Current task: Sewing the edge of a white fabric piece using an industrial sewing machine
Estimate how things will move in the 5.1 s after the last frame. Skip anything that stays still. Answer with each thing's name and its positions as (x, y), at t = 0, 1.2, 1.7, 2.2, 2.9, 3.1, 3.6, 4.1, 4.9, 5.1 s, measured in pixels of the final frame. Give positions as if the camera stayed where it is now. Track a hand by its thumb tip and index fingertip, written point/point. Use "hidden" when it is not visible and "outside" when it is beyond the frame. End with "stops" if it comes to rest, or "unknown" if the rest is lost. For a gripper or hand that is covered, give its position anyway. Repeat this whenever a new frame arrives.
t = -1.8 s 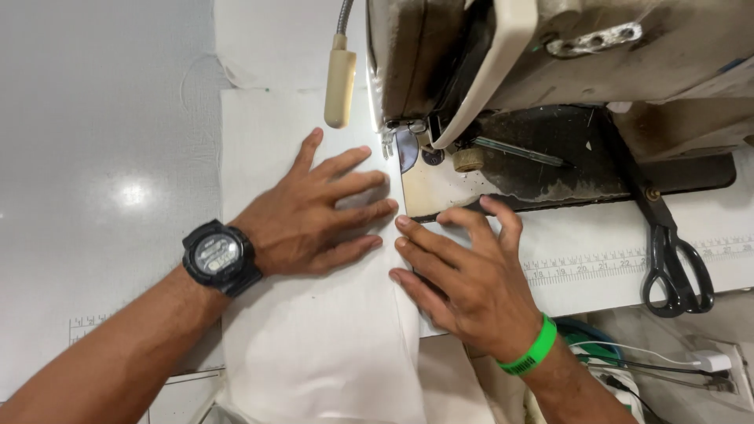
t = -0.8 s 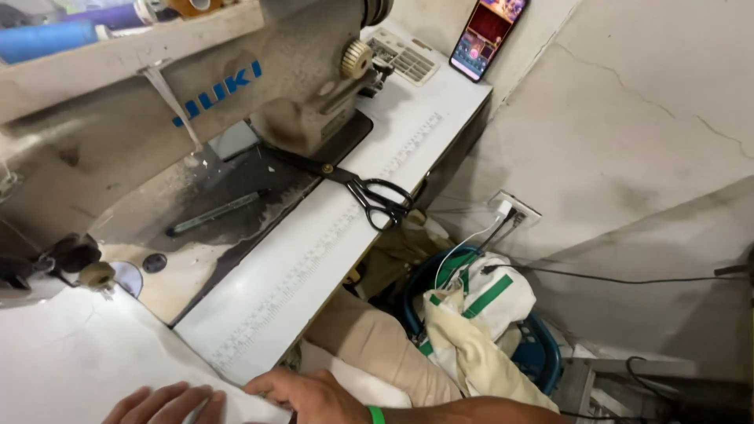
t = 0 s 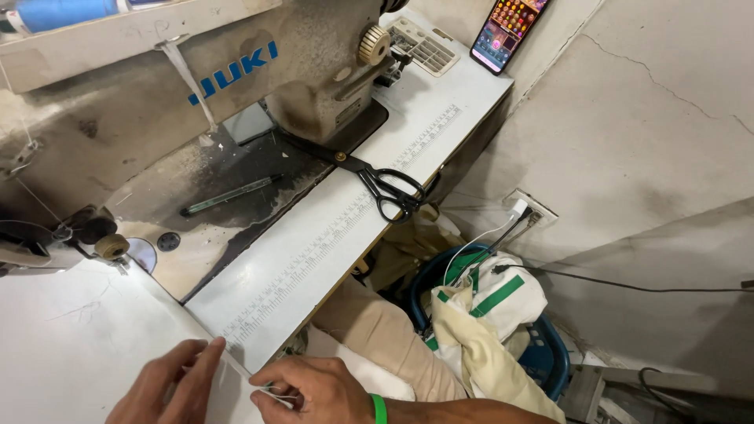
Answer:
white fabric piece: (88, 353) (94, 388) (101, 388) (104, 387) (75, 392) (70, 394) (72, 393) (69, 391) (65, 389) (68, 384)
left hand: (193, 360)/(219, 339) (167, 360)/(182, 326) (167, 335)/(184, 311) (177, 337)/(180, 317) (181, 347)/(176, 329) (183, 352)/(175, 334) (183, 359)/(180, 345) (205, 390)/(192, 371) (202, 395)/(192, 363) (205, 392)/(189, 362)
right hand: (258, 398)/(256, 375) (241, 383)/(257, 359) (245, 385)/(251, 371) (249, 388)/(257, 366) (236, 394)/(225, 376) (235, 394)/(222, 378) (229, 404)/(212, 389) (232, 406)/(216, 389) stops

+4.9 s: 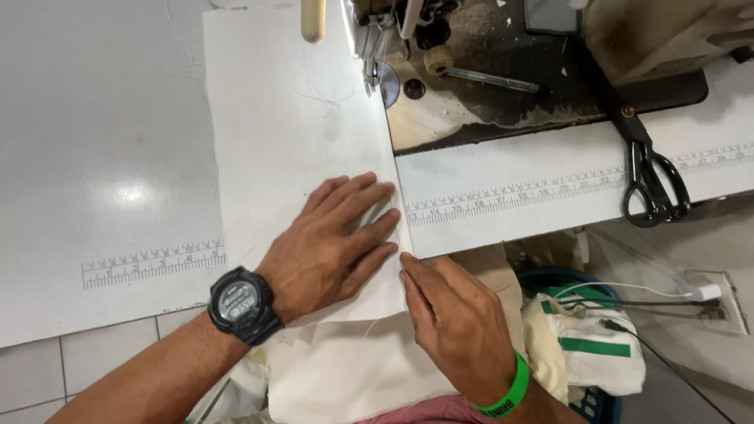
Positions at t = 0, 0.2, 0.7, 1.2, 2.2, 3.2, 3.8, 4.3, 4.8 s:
white fabric piece: (304, 165) (307, 162) (303, 160) (299, 136) (314, 96) (321, 97) (319, 98) (333, 97) (332, 99)
left hand: (393, 248)/(396, 215) (394, 248)/(395, 213) (395, 249)/(396, 216) (386, 220)/(389, 187) (313, 179)/(343, 153) (354, 170)/(388, 159) (364, 169)/(393, 165) (361, 173)/(391, 160) (363, 177)/(392, 162)
right hand: (404, 280)/(402, 254) (406, 278)/(405, 253) (404, 274)/(401, 252) (398, 250)/(393, 226) (395, 193)/(394, 165) (395, 192)/(403, 215) (394, 199)/(405, 208) (400, 194)/(404, 212) (397, 193)/(404, 206)

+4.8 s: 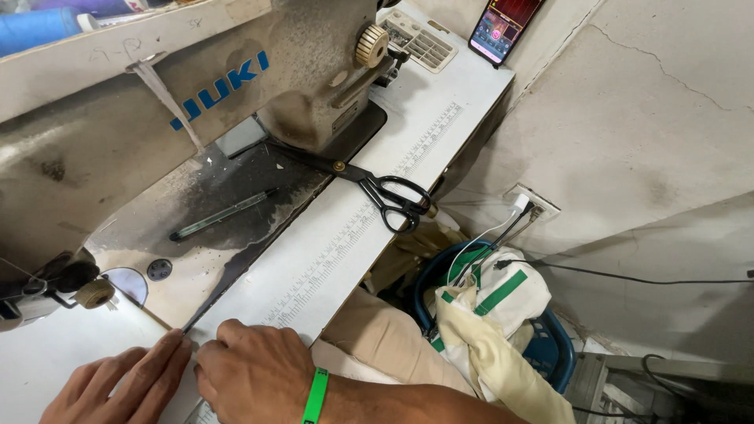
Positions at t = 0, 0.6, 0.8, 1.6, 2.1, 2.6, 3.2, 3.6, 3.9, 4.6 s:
white fabric piece: (59, 353) (62, 349) (63, 351) outside outside (1, 399) outside outside outside outside
left hand: (160, 378)/(183, 340) (150, 371)/(179, 340) (154, 380)/(179, 343) (184, 376)/(174, 353) (182, 379)/(187, 356) (188, 388)/(192, 369) outside/(189, 397) outside/(183, 395) (173, 422)/(173, 383) (128, 382)/(130, 344)
right hand: (199, 369)/(222, 367) (210, 384)/(212, 368) (219, 382)/(221, 378) (203, 388)/(187, 385) (205, 397)/(186, 394) (220, 384)/(200, 388) (223, 393)/(184, 397) (203, 400)/(171, 393) (187, 388)/(165, 380) (167, 351)/(131, 342)

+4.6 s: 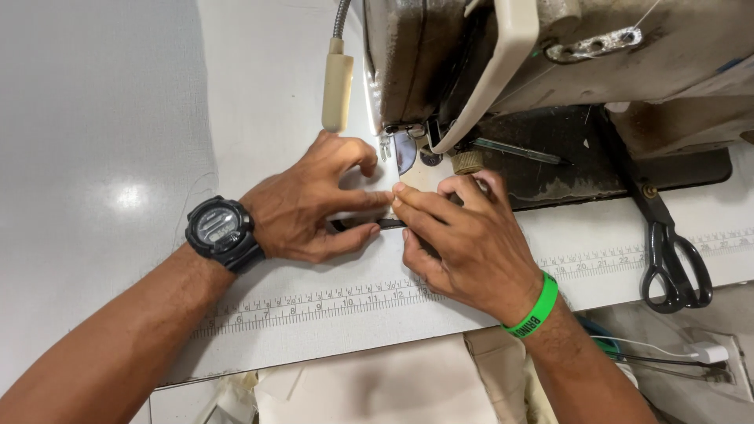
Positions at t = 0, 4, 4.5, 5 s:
white fabric piece: (292, 94) (483, 208) stops
white fabric piece: (371, 386) (442, 344) (385, 294) (311, 229)
right hand: (409, 232)/(395, 203) (418, 410)/(401, 379) outside (447, 420)/(436, 381)

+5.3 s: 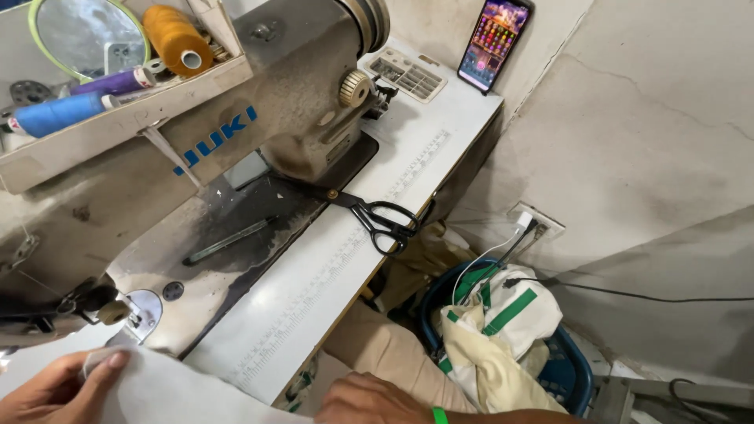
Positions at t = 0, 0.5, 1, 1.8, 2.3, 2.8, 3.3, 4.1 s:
white fabric piece: (183, 398) (128, 398) (114, 412) outside outside outside outside (142, 421)
left hand: (119, 349)/(117, 357) (108, 379)/(111, 373) (108, 383)/(121, 378) (90, 383)/(103, 373) (67, 398)/(96, 382) (58, 406)/(64, 393) (47, 418)/(49, 412) (132, 413)/(133, 400)
right hand: outside outside/(181, 388) outside outside/(264, 417) outside outside outside/(135, 404) (143, 405)/(140, 387)

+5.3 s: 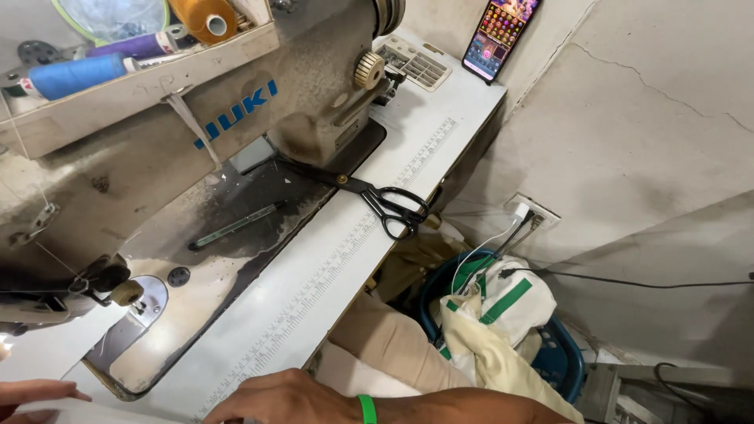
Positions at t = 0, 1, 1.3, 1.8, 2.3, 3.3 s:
white fabric piece: (82, 415) outside outside outside outside outside
left hand: (57, 407)/(85, 378) (31, 405)/(71, 395) (83, 397)/(79, 394) outside/(52, 407) (53, 423)/(51, 399) (38, 418)/(34, 423)
right hand: outside outside outside (188, 418)/(199, 420) outside/(180, 418) (205, 395)/(202, 381)

